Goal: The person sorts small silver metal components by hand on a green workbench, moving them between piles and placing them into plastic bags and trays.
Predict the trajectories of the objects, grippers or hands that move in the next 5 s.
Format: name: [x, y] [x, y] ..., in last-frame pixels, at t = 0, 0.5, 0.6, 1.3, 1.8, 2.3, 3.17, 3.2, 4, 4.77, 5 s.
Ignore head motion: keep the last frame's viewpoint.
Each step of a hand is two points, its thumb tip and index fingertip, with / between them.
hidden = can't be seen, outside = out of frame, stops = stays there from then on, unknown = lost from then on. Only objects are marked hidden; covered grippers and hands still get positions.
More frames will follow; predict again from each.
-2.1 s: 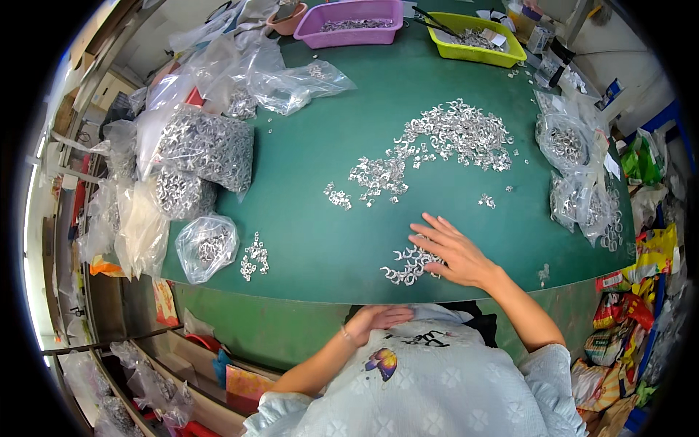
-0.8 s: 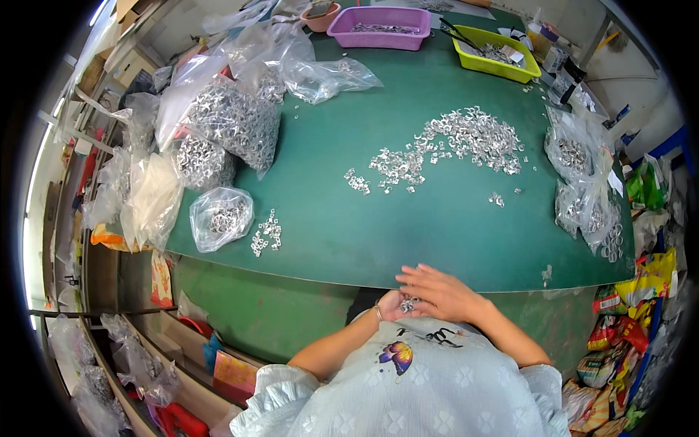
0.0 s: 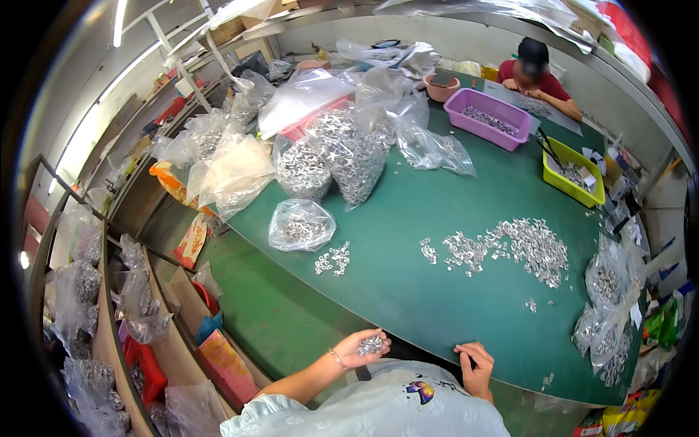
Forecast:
handful of silver crescent pieces: [370, 345] [281, 164] hidden hidden hidden hidden hidden hidden hidden hidden hidden
silver metal ring: hidden hidden hidden hidden hidden hidden [513, 305] [514, 307] [537, 329] [584, 368] [595, 378]
pile of mixed silver pieces: [533, 246] [533, 246] [533, 246] [533, 246] [533, 250] [534, 255] [538, 260] stops
left hand: [377, 329]/[381, 338] [270, 155]/[278, 148] [266, 144]/[274, 138] [481, 268]/[494, 245] [498, 268]/[512, 249] [498, 268]/[508, 250] [447, 305]/[466, 288] [451, 311]/[471, 295] [457, 312]/[472, 299] [479, 313]/[494, 295] [463, 318]/[481, 303]
right hand: [462, 352]/[458, 349] [460, 351]/[457, 347] [459, 351]/[456, 347] [531, 273]/[549, 258] [502, 282]/[512, 262] [499, 301]/[510, 275] [504, 322]/[514, 303] [510, 319]/[520, 303] [541, 330]/[539, 326] [593, 368]/[595, 367] [567, 343]/[569, 341]

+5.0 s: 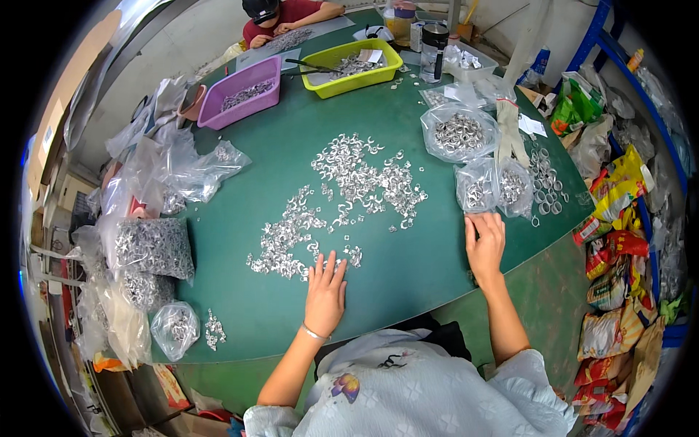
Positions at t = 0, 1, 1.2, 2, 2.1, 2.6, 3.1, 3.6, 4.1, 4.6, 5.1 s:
small silver metal piece: hidden hidden hidden hidden hidden hidden hidden hidden [388, 235] [358, 273] [353, 278]
left hand: [342, 284]/[345, 260] [354, 283]/[353, 257] [335, 275]/[333, 252] [377, 315]/[383, 289] [375, 315]/[377, 288] [345, 334]/[353, 314] [334, 315]/[333, 299] [358, 292]/[362, 268] [350, 324]/[355, 308] [354, 280]/[349, 266] [353, 282]/[352, 274]
right hand: [467, 220]/[468, 216] [454, 237]/[457, 222] [402, 294]/[399, 269] [395, 308]/[389, 279] [388, 306]/[380, 281] [390, 268]/[378, 253] [360, 261]/[362, 257] [404, 229]/[402, 217] [390, 235]/[392, 231] [363, 280]/[358, 269] [357, 282]/[355, 274]

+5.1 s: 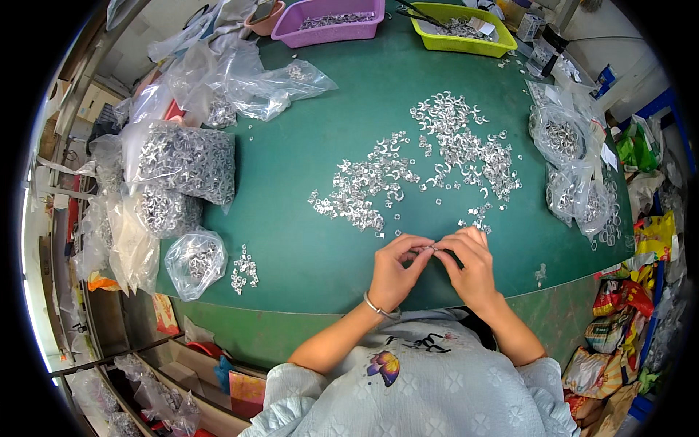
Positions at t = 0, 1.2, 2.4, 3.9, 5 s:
left hand: [430, 252]/[431, 243] [427, 263]/[429, 257] [369, 251]/[380, 226] [382, 273]/[392, 252] [382, 291]/[397, 260]
right hand: [437, 253]/[440, 245] [440, 252]/[433, 242] [421, 264]/[427, 233] [410, 241]/[404, 210] [415, 288]/[406, 246]

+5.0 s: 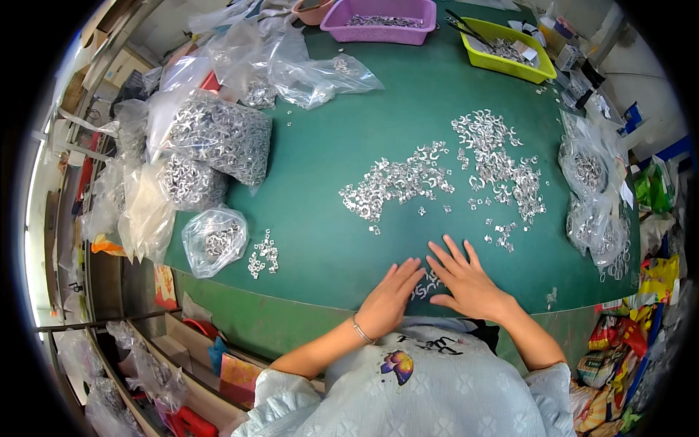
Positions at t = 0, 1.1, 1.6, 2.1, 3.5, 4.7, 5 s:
pile of small square silver pieces: [394, 182] [374, 177] stops
left hand: [401, 293]/[420, 264] [386, 227]/[391, 202] [411, 251]/[419, 229] [406, 282]/[422, 262] [364, 189]/[363, 180] [341, 207]/[335, 193] [339, 207]/[337, 200]
right hand: [434, 294]/[431, 252] [419, 215]/[412, 188] [431, 236]/[422, 220] [459, 211]/[459, 194] [404, 190]/[403, 182] [405, 256]/[406, 252] [357, 187]/[356, 179]

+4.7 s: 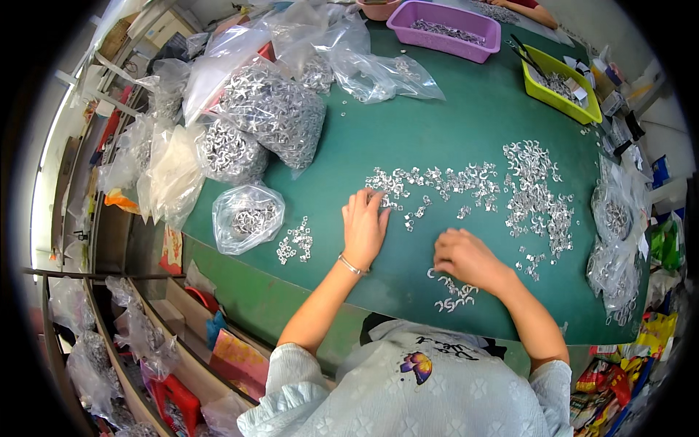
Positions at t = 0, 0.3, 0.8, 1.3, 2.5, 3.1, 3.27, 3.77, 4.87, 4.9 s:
left hand: [385, 208]/[382, 193] [383, 208]/[382, 201] [422, 269]/[427, 261] [391, 198]/[388, 189] [384, 208]/[379, 199] [413, 249]/[414, 242] [423, 272]/[428, 262] [425, 285]/[439, 266] [424, 239]/[427, 231] [417, 226]/[419, 217]
right hand: [438, 268]/[439, 265] [403, 191]/[404, 184] [401, 198]/[405, 189] [432, 247]/[429, 241] [389, 188]/[393, 182] [408, 185]/[408, 179] [418, 203]/[421, 199] [465, 278]/[462, 267] [515, 279]/[530, 257] [520, 276]/[535, 255]

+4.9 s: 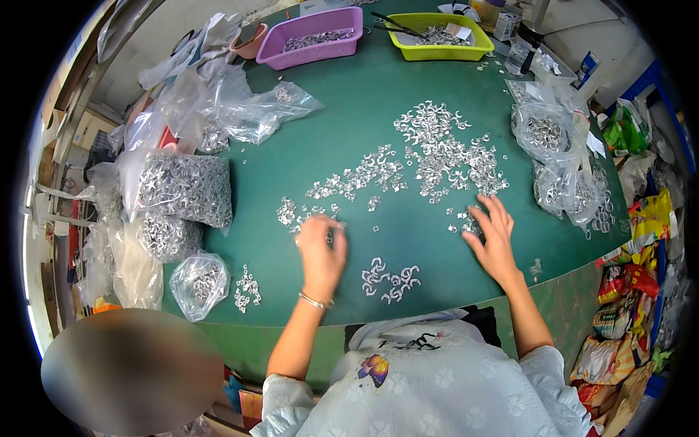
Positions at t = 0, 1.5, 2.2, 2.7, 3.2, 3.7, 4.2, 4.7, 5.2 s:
left hand: [339, 235]/[336, 227] [360, 209]/[367, 180] [391, 194]/[391, 171] [419, 262]/[419, 230] [427, 277]/[439, 251] [419, 287]/[436, 257] [390, 298]/[398, 270] [441, 249]/[458, 226] [411, 286]/[432, 267]
right hand: [465, 236]/[471, 210] [447, 258]/[442, 231] [429, 251]/[438, 210] [449, 244]/[450, 213] [466, 233]/[465, 206] [491, 214]/[494, 190] [481, 241]/[481, 227] [473, 214]/[473, 193] [489, 223]/[492, 198]

